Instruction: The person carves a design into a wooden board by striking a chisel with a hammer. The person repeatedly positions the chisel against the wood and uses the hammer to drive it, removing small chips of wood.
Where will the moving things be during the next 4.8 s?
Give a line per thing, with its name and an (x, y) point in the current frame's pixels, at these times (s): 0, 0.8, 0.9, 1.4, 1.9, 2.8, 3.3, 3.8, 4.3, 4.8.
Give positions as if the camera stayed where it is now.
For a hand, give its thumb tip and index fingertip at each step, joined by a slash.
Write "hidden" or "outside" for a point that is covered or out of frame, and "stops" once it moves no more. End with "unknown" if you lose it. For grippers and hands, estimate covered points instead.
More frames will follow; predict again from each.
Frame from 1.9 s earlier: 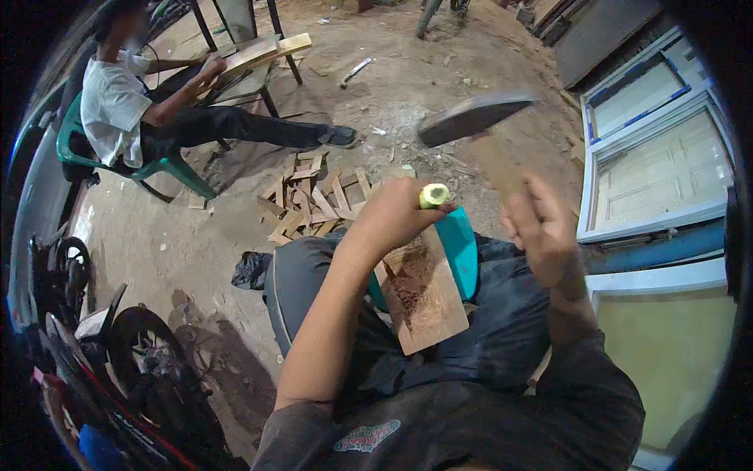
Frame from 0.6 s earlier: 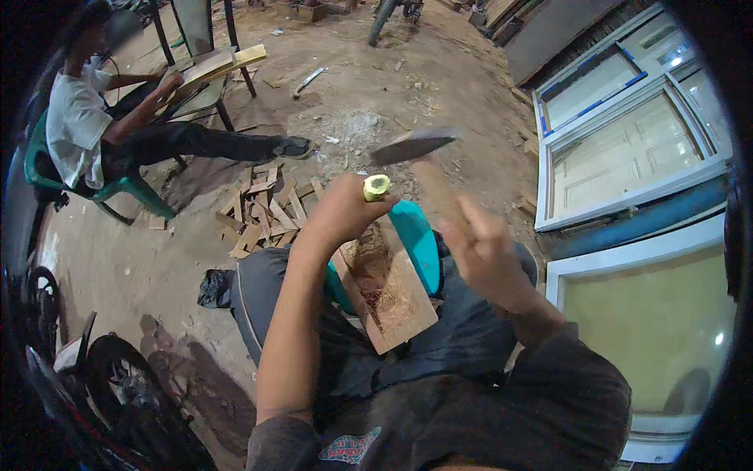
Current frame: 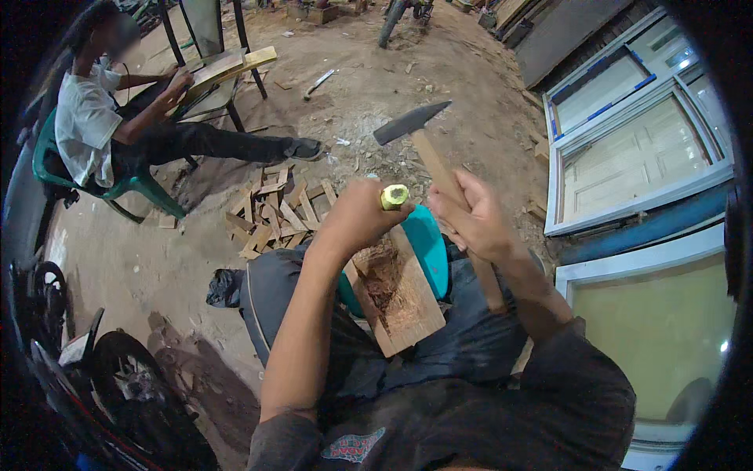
wooden-handled hammer: (445, 183) (449, 192) (457, 192) (462, 188) (461, 191) (459, 191) (464, 189) (463, 189) (461, 193) (469, 198)
chisel with yellow-green handle: (392, 199) (405, 212) (411, 212) (420, 217) (422, 219) (422, 221) (427, 223) (428, 225) (427, 224) (393, 202)
left hand: (407, 210)/(393, 209) (415, 221)/(399, 216) (417, 222)/(403, 216) (423, 227)/(409, 220) (423, 228)/(409, 223) (425, 233)/(418, 218) (428, 237)/(418, 218) (426, 239)/(421, 219) (433, 232)/(426, 217) (414, 204)/(404, 207)
right hand: (432, 198)/(431, 194) (429, 209)/(431, 204) (435, 206)/(436, 201) (441, 205)/(443, 192) (442, 209)/(444, 195) (440, 213)/(445, 197) (439, 204)/(451, 192) (437, 210)/(450, 196) (439, 203)/(447, 199) (478, 209)/(478, 192)

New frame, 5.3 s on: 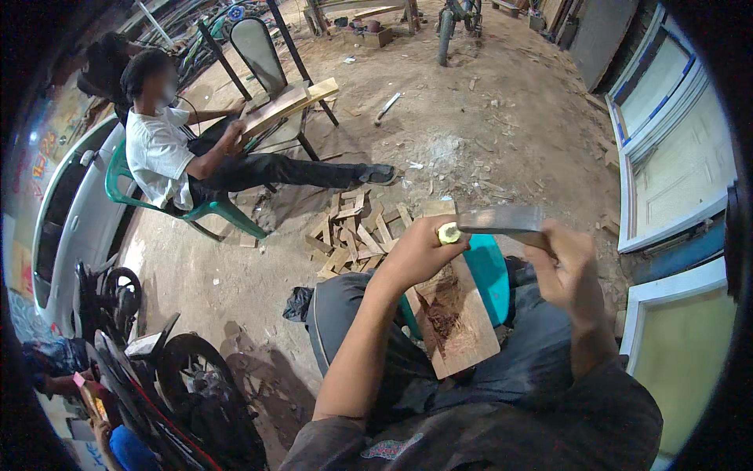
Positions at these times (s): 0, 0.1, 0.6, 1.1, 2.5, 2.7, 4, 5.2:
wooden-handled hammer: (532, 238) (541, 241) (497, 224) (490, 232) (503, 234) (497, 231) (507, 232) (521, 239)
left hand: (467, 244)/(460, 238) (466, 243)/(460, 237) (463, 239)/(457, 240) (465, 236)/(455, 235) (462, 234)/(457, 238) (462, 239)/(454, 243) (466, 232)/(453, 241) (467, 228)/(458, 235)
right hand: (525, 249)/(531, 236) (526, 251)/(533, 237) (507, 250)/(507, 221) (503, 258)/(503, 224) (524, 264)/(525, 234) (519, 258)/(521, 232) (527, 259)/(529, 233) (531, 264)/(531, 236)

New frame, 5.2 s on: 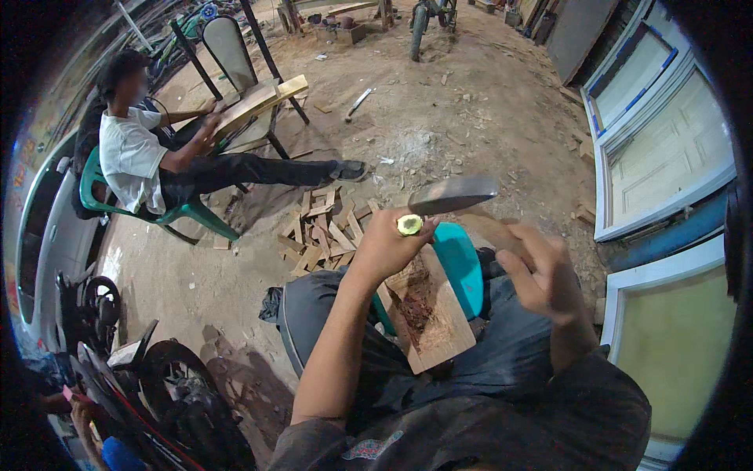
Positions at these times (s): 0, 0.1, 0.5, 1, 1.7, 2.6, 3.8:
wooden-handled hammer: (489, 230) (491, 228) (471, 231) (499, 224) (480, 233) (477, 212) (477, 219)
chisel with yellow-green handle: (408, 227) (408, 227) (406, 228) (408, 226) (408, 225) (392, 218) (387, 230)
left hand: (435, 221)/(427, 228) (429, 227)/(422, 230) (428, 230)/(425, 227) (435, 223)/(425, 232) (432, 225)/(428, 230) (424, 213)/(415, 226) (412, 217)/(406, 233)

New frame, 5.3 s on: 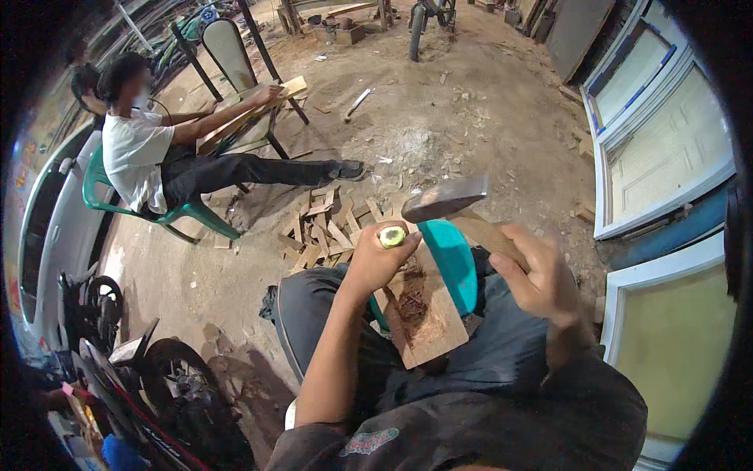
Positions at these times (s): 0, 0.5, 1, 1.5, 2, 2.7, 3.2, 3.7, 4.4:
wooden-handled hammer: (482, 233) (466, 235) (456, 240) (454, 233) (456, 233) (456, 233) (477, 235) (509, 193) (509, 268)
chisel with yellow-green handle: (392, 239) (391, 239) (390, 240) (389, 236) (389, 234) (388, 235) (396, 232) (395, 232) (408, 242)
left hand: (419, 238)/(405, 251) (417, 236)/(407, 246) (418, 237)/(409, 248) (419, 234)/(410, 245) (419, 233)/(410, 246) (416, 234)/(406, 244) (421, 234)/(410, 242) (419, 237)/(410, 245) (426, 252)/(420, 254)
right hand: (491, 260)/(490, 231) (481, 262)/(480, 234) (474, 262)/(474, 240) (471, 257)/(474, 237) (467, 263)/(471, 237) (476, 273)/(473, 231) (501, 285)/(506, 266) (511, 253)/(517, 244) (512, 309)/(511, 311)

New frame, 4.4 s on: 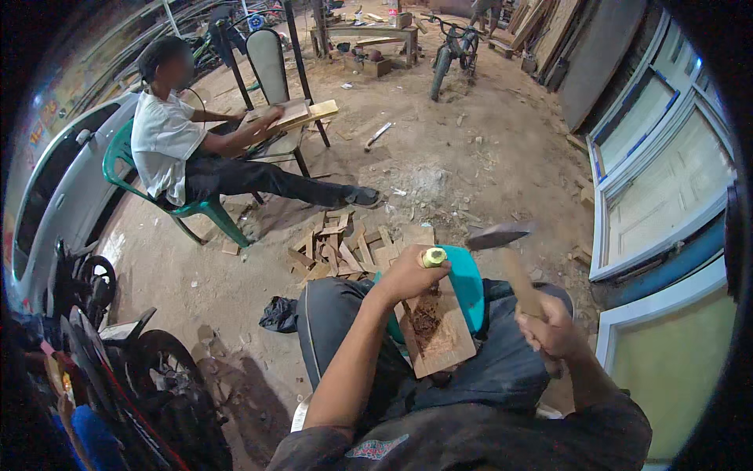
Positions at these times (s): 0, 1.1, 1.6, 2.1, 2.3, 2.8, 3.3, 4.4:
wooden-handled hammer: (520, 283) (521, 269) (520, 275) (539, 274) (577, 252) (623, 359) (641, 269) (513, 247)
chisel with yellow-green handle: (432, 259) (448, 259) (449, 259) (454, 258) (449, 262) (432, 267) (435, 258) (422, 244)
left hand: (447, 269)/(441, 271) (455, 274)/(450, 271) (456, 272)/(450, 270) (461, 273)/(455, 270) (457, 274)/(449, 272) (451, 274)/(441, 274) (450, 268)/(440, 271) (438, 257)/(431, 258)
right hand: (522, 317)/(520, 320) (532, 285)/(531, 283) (523, 291)/(527, 264) (531, 290)/(534, 282) (591, 276)/(578, 242) (540, 302)/(533, 291) (648, 237)/(620, 218) (497, 253)/(496, 239)

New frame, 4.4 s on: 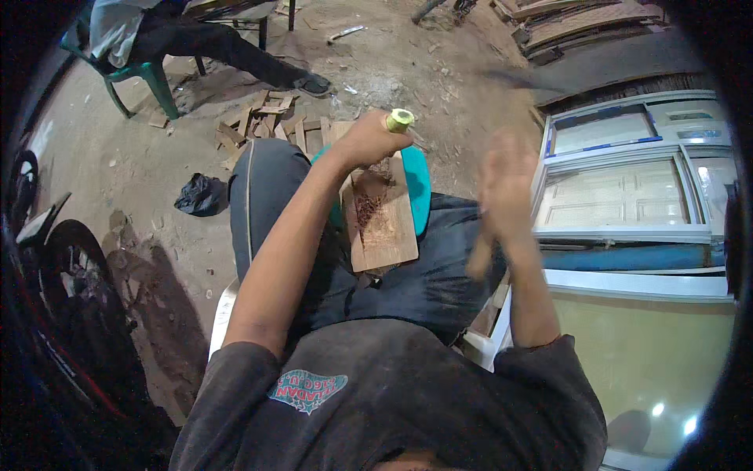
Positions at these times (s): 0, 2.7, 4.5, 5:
wooden-handled hammer: (508, 147) (437, 199) (556, 150) (589, 159)
chisel with yellow-green handle: (395, 124) (403, 164) (398, 134) (393, 133)
right hand: (495, 144)/(489, 136) (426, 168)/(423, 171) (553, 145)/(528, 141) (595, 156)/(570, 138)

